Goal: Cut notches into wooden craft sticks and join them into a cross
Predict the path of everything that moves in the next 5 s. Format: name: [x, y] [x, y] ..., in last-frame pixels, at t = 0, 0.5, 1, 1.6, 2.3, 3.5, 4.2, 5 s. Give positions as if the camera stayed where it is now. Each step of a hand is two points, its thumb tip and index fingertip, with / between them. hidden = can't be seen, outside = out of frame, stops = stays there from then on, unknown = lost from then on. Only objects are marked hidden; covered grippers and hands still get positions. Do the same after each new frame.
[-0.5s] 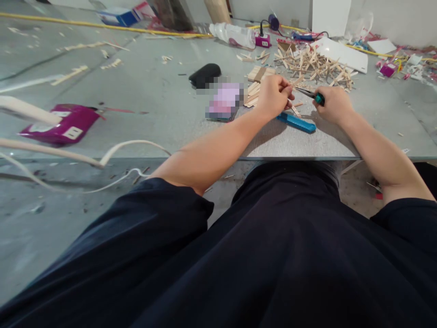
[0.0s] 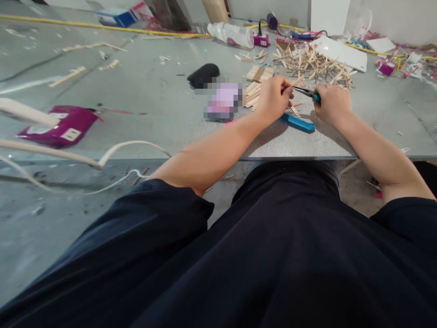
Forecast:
right hand: [311, 104]/[320, 99] [308, 105]/[316, 101] [300, 102]/[315, 103] [307, 107]/[309, 104] [304, 109]/[312, 109] [305, 104]/[313, 106] stops

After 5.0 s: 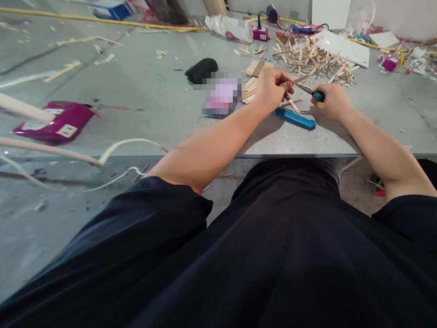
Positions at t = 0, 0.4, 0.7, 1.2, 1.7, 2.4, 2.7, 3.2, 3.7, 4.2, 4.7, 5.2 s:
wooden craft stick: [296, 81] [296, 83] [298, 84] [299, 85] [300, 86] [300, 82] [300, 81] [302, 84] [302, 79] [299, 75] [306, 75] [307, 81]
left hand: [290, 83]/[292, 86] [291, 85]/[293, 89] [292, 85]/[292, 91] [295, 87]/[292, 92] [296, 91]/[293, 93] [296, 88]/[292, 88] [296, 86]/[292, 87] [297, 88]/[293, 90] [300, 85]/[292, 86] [303, 82]/[293, 85] [298, 80]/[293, 84] [301, 84]/[295, 85]
right hand: [307, 102]/[312, 102] [308, 103]/[311, 103] [309, 104]/[311, 103] [308, 107]/[312, 105] [307, 111]/[312, 107] [303, 109]/[315, 108] [303, 110]/[316, 108] [305, 114]/[316, 109] [304, 107]/[316, 105] [299, 111]/[310, 107] [306, 100]/[315, 99] [309, 102]/[313, 100]

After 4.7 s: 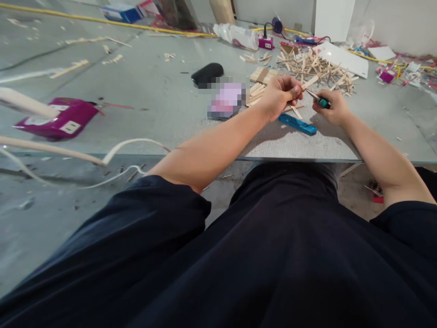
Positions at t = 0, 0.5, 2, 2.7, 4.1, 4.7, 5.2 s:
wooden craft stick: [308, 84] [309, 89] [297, 82] [297, 85] [299, 87] [298, 80] [298, 80]
left hand: [300, 88]/[296, 92] [303, 91]/[298, 93] [295, 79]/[291, 89] [292, 85]/[292, 94] [293, 92]/[293, 100] [294, 82]/[292, 89] [296, 83]/[294, 88]
right hand: [307, 107]/[316, 106] [310, 109]/[314, 108] [320, 99]/[317, 98] [314, 103]/[314, 103] [314, 104]/[315, 103] [319, 103]/[316, 98] [315, 101]/[313, 96]

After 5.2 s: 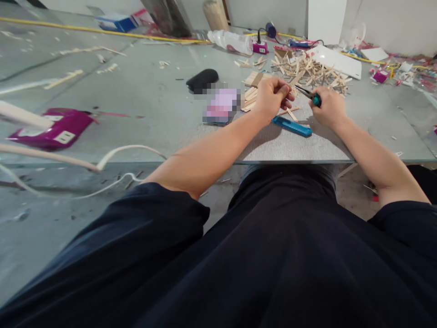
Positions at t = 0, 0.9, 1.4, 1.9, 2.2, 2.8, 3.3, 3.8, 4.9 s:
green-handled pliers: [314, 98] [314, 100] [314, 105] [313, 108] [315, 106] [316, 104] [317, 105] [315, 101] [312, 102]
wooden craft stick: [293, 83] [297, 87] [299, 94] [299, 99] [298, 96] [300, 93] [300, 94] [294, 89] [294, 91]
left hand: [290, 86]/[289, 91] [290, 88]/[289, 96] [292, 92]/[289, 98] [290, 96]/[289, 100] [293, 93]/[290, 98] [295, 90]/[290, 96] [298, 93]/[289, 99] [287, 90]/[284, 94] [294, 94]/[283, 98]
right hand: [311, 103]/[308, 98] [307, 107]/[304, 103] [310, 113]/[307, 110] [310, 116]/[311, 116] [310, 112]/[308, 112] [311, 110]/[307, 108] [308, 111]/[309, 109] [313, 107]/[310, 105] [307, 108]/[311, 106]

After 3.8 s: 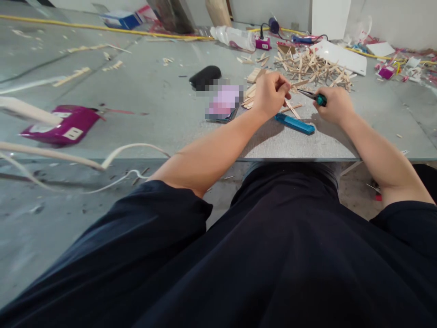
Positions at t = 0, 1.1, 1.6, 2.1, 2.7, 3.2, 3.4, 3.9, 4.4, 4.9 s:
wooden craft stick: [296, 86] [296, 88] [297, 89] [298, 90] [287, 80] [295, 86] [297, 87] [302, 87] [303, 89] [306, 90]

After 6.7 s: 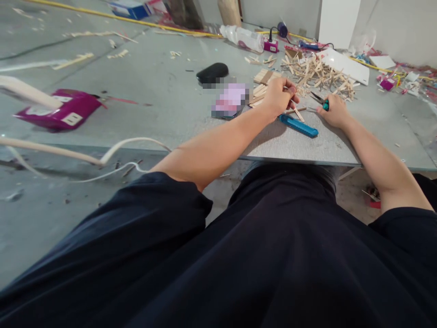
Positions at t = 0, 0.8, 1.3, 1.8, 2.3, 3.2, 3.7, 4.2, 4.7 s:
green-handled pliers: [324, 104] [342, 110] stops
wooden craft stick: [299, 114] [298, 102] [329, 72] [327, 80] [324, 81] [320, 82] [314, 71] [313, 77] [314, 79]
left hand: [297, 88]/[293, 91] [290, 85]/[287, 85] [293, 90]/[288, 84] [300, 89]/[291, 88] [300, 92]/[294, 95] [297, 91]/[297, 88] [306, 86]/[293, 89] [302, 87]/[293, 93] [301, 89]/[293, 92]
right hand: [315, 109]/[320, 104] [306, 107]/[304, 110] [304, 79]/[311, 88] [305, 84]/[310, 89] unknown

